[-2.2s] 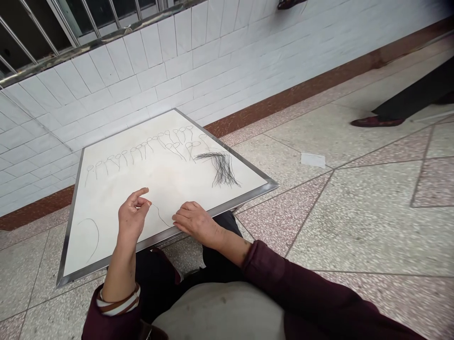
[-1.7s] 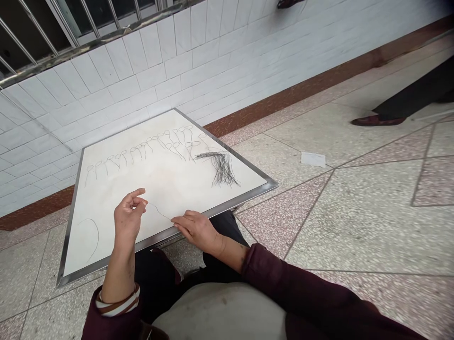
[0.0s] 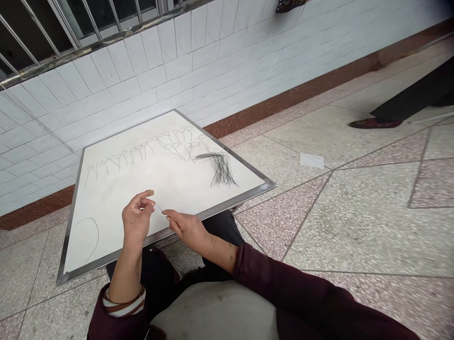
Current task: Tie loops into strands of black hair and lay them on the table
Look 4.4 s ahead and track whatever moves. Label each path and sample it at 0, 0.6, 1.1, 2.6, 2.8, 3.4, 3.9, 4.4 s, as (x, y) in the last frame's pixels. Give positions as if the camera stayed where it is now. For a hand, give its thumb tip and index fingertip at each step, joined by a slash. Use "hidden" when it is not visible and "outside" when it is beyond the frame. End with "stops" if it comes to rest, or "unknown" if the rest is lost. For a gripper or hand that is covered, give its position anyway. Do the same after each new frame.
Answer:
black hair strand: (159, 209) (154, 211) (155, 211) (165, 207) (166, 208) (178, 190) (180, 194) (207, 154)
white thread: hidden hidden hidden (189, 248) (192, 248) (191, 233) (196, 226) hidden
left hand: (154, 202)/(153, 193) (141, 201)/(139, 193) (140, 201)/(137, 193) (153, 211)/(150, 198) (155, 213)/(155, 200) (189, 225)/(192, 221) (197, 229)/(205, 233) (210, 244)/(214, 252)
right hand: (170, 218)/(163, 213) (178, 229)/(167, 219) (179, 230)/(166, 219) (177, 204)/(176, 207) (179, 204)/(178, 207) (192, 193)/(192, 196) (194, 196)/(194, 202) (220, 155)/(219, 157)

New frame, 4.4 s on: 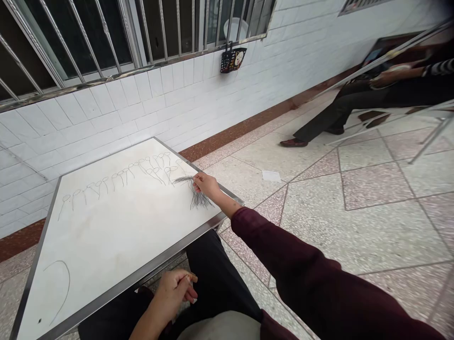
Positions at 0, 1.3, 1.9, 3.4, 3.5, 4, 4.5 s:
black hair strand: (70, 281) (63, 278) (113, 279) hidden hidden hidden (142, 276)
white thread: hidden hidden hidden (176, 288) (178, 287) (196, 294) (203, 281)
left hand: (193, 275)/(199, 283) (58, 303)/(44, 294) (102, 274)/(87, 261) (131, 255)/(137, 239) (130, 255)/(136, 239) (143, 265)/(144, 241) (128, 257)/(127, 238)
right hand: (195, 179)/(193, 181) (168, 227)/(166, 228) (145, 254)/(142, 253) (150, 253)/(144, 249) (151, 254)/(144, 250) (158, 261)/(149, 260) (165, 252)/(157, 252)

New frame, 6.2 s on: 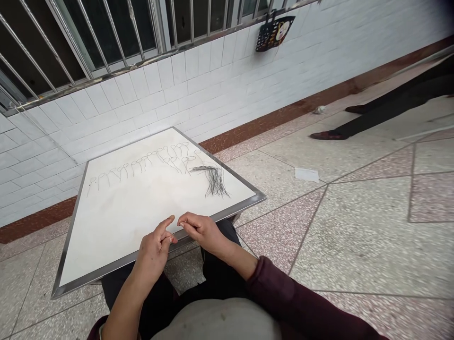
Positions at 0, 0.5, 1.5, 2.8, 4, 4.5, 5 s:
left hand: (170, 236)/(174, 217) (165, 238)/(169, 222) (168, 225)/(167, 208) (166, 222)/(161, 209) (153, 222)/(148, 211) (149, 222)/(144, 212) (145, 223)/(141, 216)
right hand: (182, 224)/(178, 227) (184, 220)/(180, 223) (185, 221)/(181, 218) (180, 235)/(174, 229) (187, 236)/(182, 237) (189, 238)/(183, 238) (192, 238)/(184, 242)

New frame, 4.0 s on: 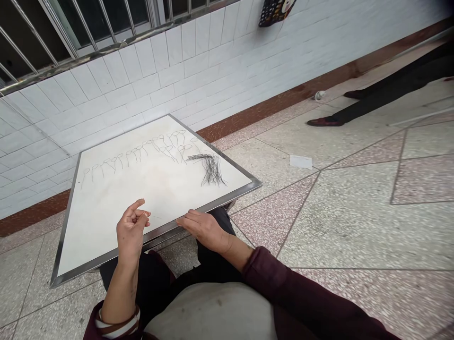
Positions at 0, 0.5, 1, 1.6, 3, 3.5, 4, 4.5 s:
black hair strand: (162, 225) (161, 225) (158, 223) (154, 218) (161, 211) (184, 185) (196, 155) (195, 156)
left hand: (148, 212)/(143, 201) (143, 212)/(139, 202) (139, 212)/(135, 205) (124, 213)/(120, 204) (153, 221)/(153, 207) (137, 219)/(136, 210) (131, 220)/(130, 215) (133, 219)/(133, 216)
right hand: (182, 224)/(178, 224) (184, 225)/(178, 226) (187, 225)/(180, 229) (202, 220)/(196, 221) (172, 211)/(173, 213) (197, 185)/(198, 188) (208, 155)/(207, 157) (208, 153)/(207, 153)

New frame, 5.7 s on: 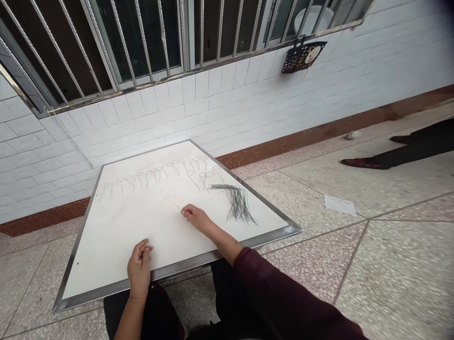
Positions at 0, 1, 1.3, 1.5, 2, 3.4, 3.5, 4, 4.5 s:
black hair strand: (172, 201) (173, 250) (173, 255) (171, 253) (175, 252) (171, 251) (175, 256) hidden hidden
left hand: (148, 246)/(146, 241) (176, 252)/(169, 239) (175, 254)/(169, 242) (171, 252)/(166, 241) (175, 255)/(168, 237) (153, 249)/(154, 236) (166, 250)/(168, 235) (171, 270)/(176, 245) (149, 258)/(153, 238)
right hand: (184, 212)/(184, 215) (174, 249)/(173, 247) (175, 251)/(174, 249) (174, 250)/(173, 248) (177, 248)/(173, 242) (195, 241)/(187, 239) (193, 245)/(184, 242) (193, 260)/(184, 260) (198, 247)/(188, 245)

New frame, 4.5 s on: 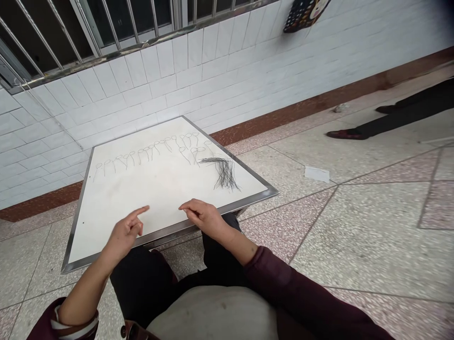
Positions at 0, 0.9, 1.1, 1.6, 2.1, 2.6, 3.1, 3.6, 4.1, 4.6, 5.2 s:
black hair strand: hidden (178, 211) (178, 211) (176, 213) (178, 214) (173, 219) (171, 222) (170, 220) (171, 221) (168, 221) (167, 220)
left hand: (144, 222)/(147, 206) (175, 214)/(171, 195) (175, 214)/(172, 195) (172, 214)/(168, 196) (175, 214)/(170, 197) (170, 213)/(164, 197) (172, 213)/(165, 199) (170, 212)/(164, 200) (171, 212)/(164, 200) (165, 213)/(160, 201) (163, 210)/(157, 201)
right hand: (187, 210)/(178, 210) (184, 213)/(178, 212) (183, 212)/(179, 213) (180, 212)/(176, 213) (180, 210)/(179, 212) (177, 217)/(178, 213) (174, 221)/(173, 222) (172, 223)/(173, 226) (173, 222)/(174, 225) (173, 227)/(172, 230) (174, 226)/(172, 230)

